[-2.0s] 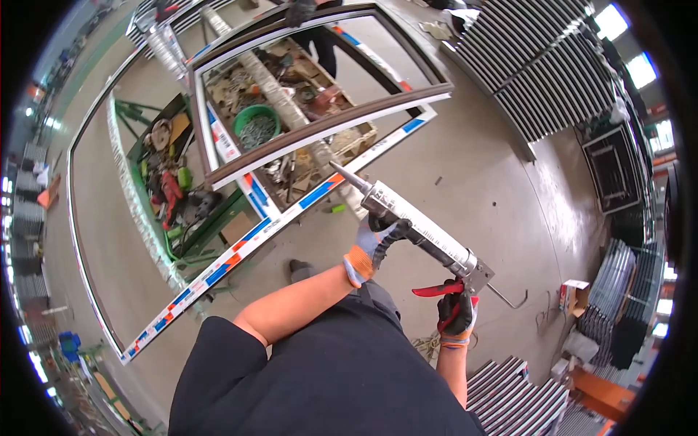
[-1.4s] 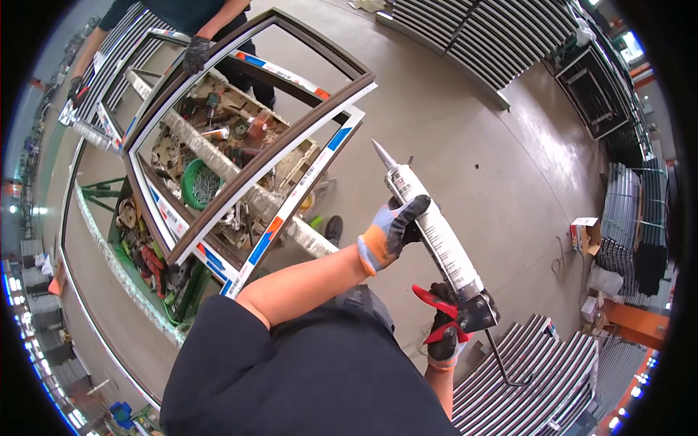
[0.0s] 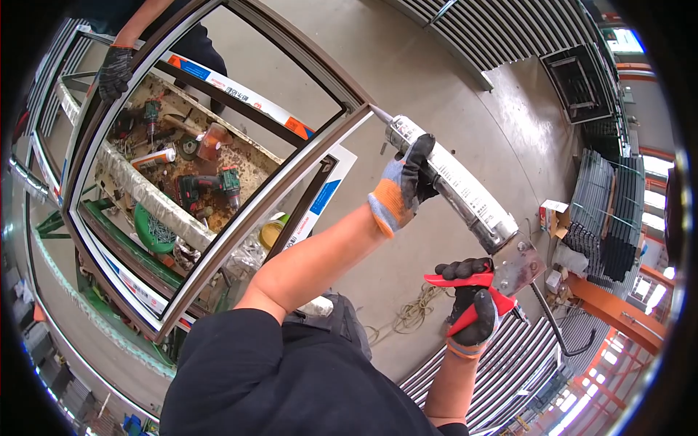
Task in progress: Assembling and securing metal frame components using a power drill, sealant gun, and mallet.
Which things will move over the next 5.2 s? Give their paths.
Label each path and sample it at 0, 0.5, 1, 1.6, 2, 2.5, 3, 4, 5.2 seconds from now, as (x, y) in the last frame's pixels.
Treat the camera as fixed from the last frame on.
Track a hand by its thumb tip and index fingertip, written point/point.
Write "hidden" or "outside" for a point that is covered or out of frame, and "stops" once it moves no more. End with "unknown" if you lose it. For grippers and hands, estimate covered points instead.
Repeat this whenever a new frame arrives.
caulking gun with red handle: (471, 201) (475, 197) (475, 196) (462, 209) (445, 229) (419, 263) (386, 298) (269, 387) (217, 411)
left hand: (426, 136)/(436, 147) (421, 129)/(433, 144) (418, 129)/(431, 139) (401, 139)/(418, 148) (384, 155)/(400, 162) (352, 183)/(374, 186) (313, 215)/(341, 205) (215, 316)/(246, 301) (175, 353)/(193, 343)
right hand: (482, 296)/(476, 266) (487, 297)/(480, 265) (487, 298)/(478, 268) (476, 316)/(469, 284) (456, 337)/(453, 305) (420, 363)/(420, 335) (390, 384)/(387, 361) outside/(278, 426) outside

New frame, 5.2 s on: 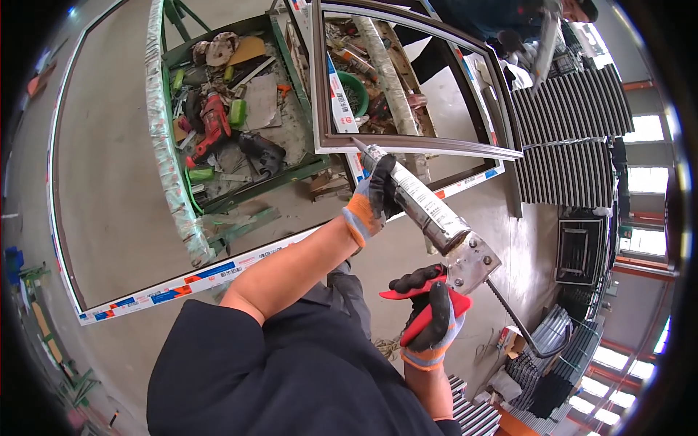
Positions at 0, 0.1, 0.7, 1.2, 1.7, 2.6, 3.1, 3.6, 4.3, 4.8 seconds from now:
caulking gun with red handle: (436, 220) (427, 220) (414, 227) (402, 238) (395, 259) (429, 270) (448, 272) (398, 270) (316, 186) (311, 211)
left hand: (389, 157)/(400, 169) (380, 157)/(391, 169) (365, 156)/(377, 165) (333, 158)/(352, 162) (340, 216)/(343, 214) (385, 253)/(379, 242) (282, 240)/(272, 227) (257, 230)/(247, 214) (267, 237)/(256, 221) (290, 224)/(288, 207)
right hand: (443, 285)/(424, 276) (431, 288)/(421, 275) (415, 294)/(404, 276) (376, 318)/(366, 305) (405, 323)/(399, 290) (432, 323)/(426, 308) (463, 310)/(461, 296) (397, 292)/(396, 281) (310, 204)/(318, 200) (311, 232)/(311, 231)

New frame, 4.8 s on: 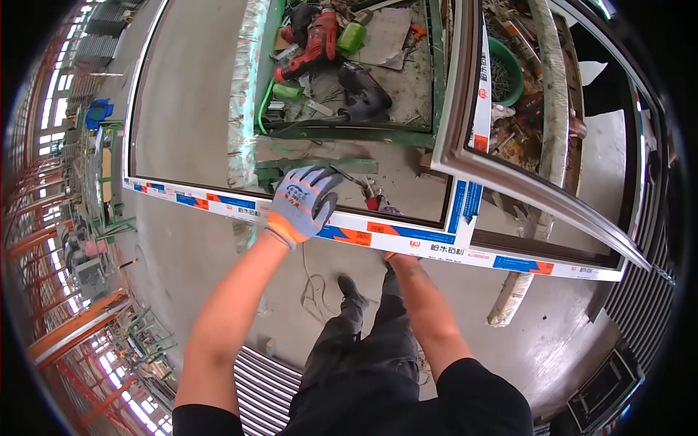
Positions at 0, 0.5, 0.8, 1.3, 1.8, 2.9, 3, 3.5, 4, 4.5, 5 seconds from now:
caulking gun with red handle: (371, 192) (388, 162) (386, 169) (384, 162) (384, 162) hidden hidden hidden hidden hidden hidden
small brown and white window frame: (558, 114) (558, 114) (558, 114) (593, 139) (576, 113) hidden hidden (641, 186) (608, 133) (589, 106) (587, 109)
left hand: (329, 198)/(336, 176) (311, 201)/(315, 171) (306, 201)/(306, 174) (311, 195)/(305, 170) (318, 202)/(314, 181) (551, 406)/(598, 352) (582, 398)/(617, 325) (581, 314)/(614, 293) (562, 278)/(573, 236) (559, 266)/(561, 225) (547, 254)/(552, 221)
right hand: (368, 213)/(371, 211) (376, 182)/(387, 182) (373, 186)/(385, 184) (430, 281)/(450, 262) (442, 138)/(460, 137) unknown

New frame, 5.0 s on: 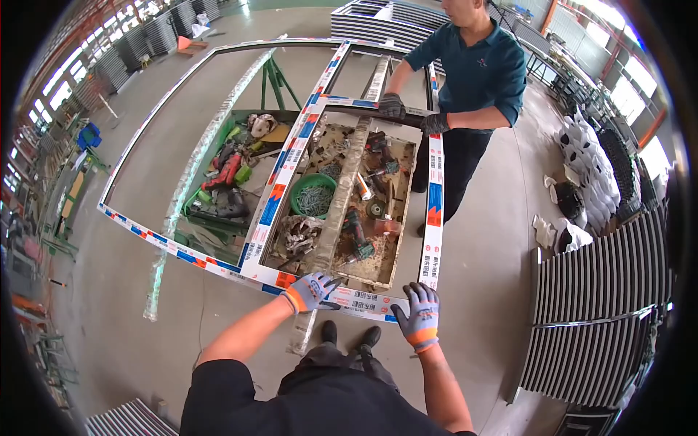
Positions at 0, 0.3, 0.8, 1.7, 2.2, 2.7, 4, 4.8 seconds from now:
small brown and white window frame: (351, 202) (350, 198) (356, 201) (346, 220) (346, 217) (351, 219) (355, 228) (350, 229)
orange mallet with wooden handle: (387, 226) (387, 226) (387, 226) (390, 232) (371, 225) (407, 296) (419, 316) (393, 313)
left hand: (332, 303)/(336, 281) (336, 304)/(338, 284) (342, 283)/(335, 277) (343, 289)/(337, 286) (344, 286)/(339, 281) (343, 270)/(338, 266) (337, 271)/(329, 264) (328, 277)/(321, 270)
right hand: (396, 307)/(408, 289) (392, 298)/(399, 299) (391, 292)/(399, 299) (391, 214)/(391, 213) (383, 219)/(387, 214) (402, 320)/(412, 320) (410, 335)/(417, 333) (395, 337)/(406, 332)

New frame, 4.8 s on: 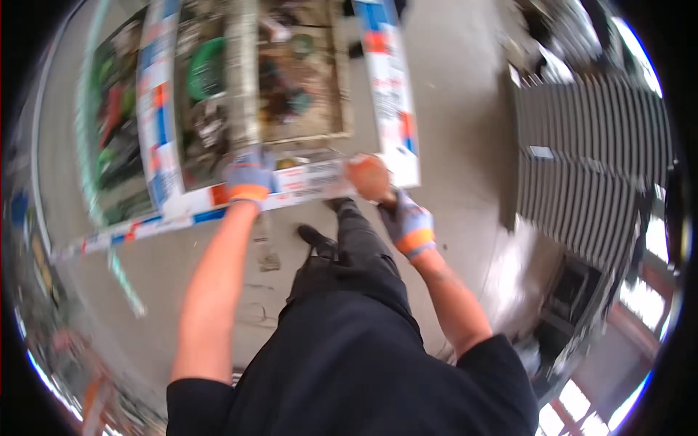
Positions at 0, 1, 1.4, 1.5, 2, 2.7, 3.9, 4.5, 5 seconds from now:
small brown and white window frame: (278, 82) (256, 58) (256, 56) (250, 66) (247, 62) (239, 74) (243, 80) stops
orange mallet with wooden handle: (371, 179) (168, 170) (191, 191) (152, 190) (190, 200) (188, 197) (317, 84) (318, 57) (318, 57)
green cordless drill: (289, 96) (289, 96) (289, 96) (289, 96) (289, 96) (289, 96) (289, 96) (289, 96) (299, 110)
left hand: (268, 157)/(259, 151) (303, 143)/(299, 140) (299, 140)/(299, 136) (297, 148)/(296, 146) (289, 138)/(286, 129) (279, 146)/(278, 141) (275, 159)/(263, 152) stops
right hand: (383, 209)/(395, 199) (185, 182)/(179, 172) (213, 176)/(202, 156) (179, 183)/(171, 173) (215, 185)/(211, 162) (216, 177)/(215, 158) (329, 114)/(337, 117) (304, 86)/(298, 79) (302, 102)/(289, 107)

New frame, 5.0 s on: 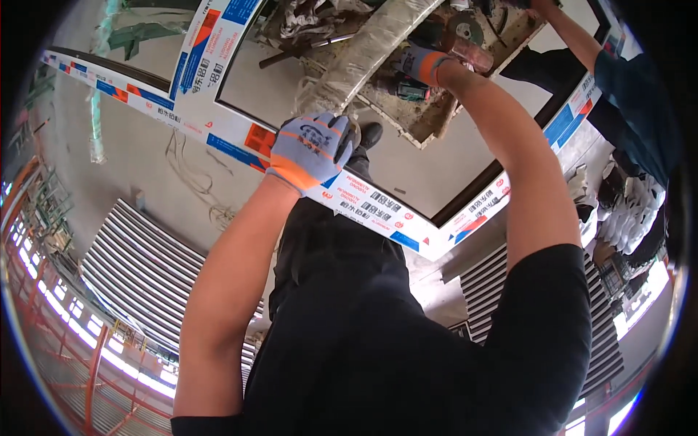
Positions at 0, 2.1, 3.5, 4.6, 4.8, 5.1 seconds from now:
green cordless drill: (408, 83) (429, 294) (432, 338) (415, 382) (423, 394) (455, 368)
small metal screws: hidden hidden (294, 168) (328, 288) (304, 280) (338, 137)
left hand: (352, 139)/(343, 118) outside (283, 170)/(297, 159) (316, 285)/(330, 284) (320, 297)/(328, 277) (250, 105)/(262, 97)
right hand: (412, 68)/(397, 59) (436, 263)/(435, 255) (403, 289)/(418, 271) (397, 308)/(397, 298) (396, 307)/(396, 298) (422, 264)/(427, 255)

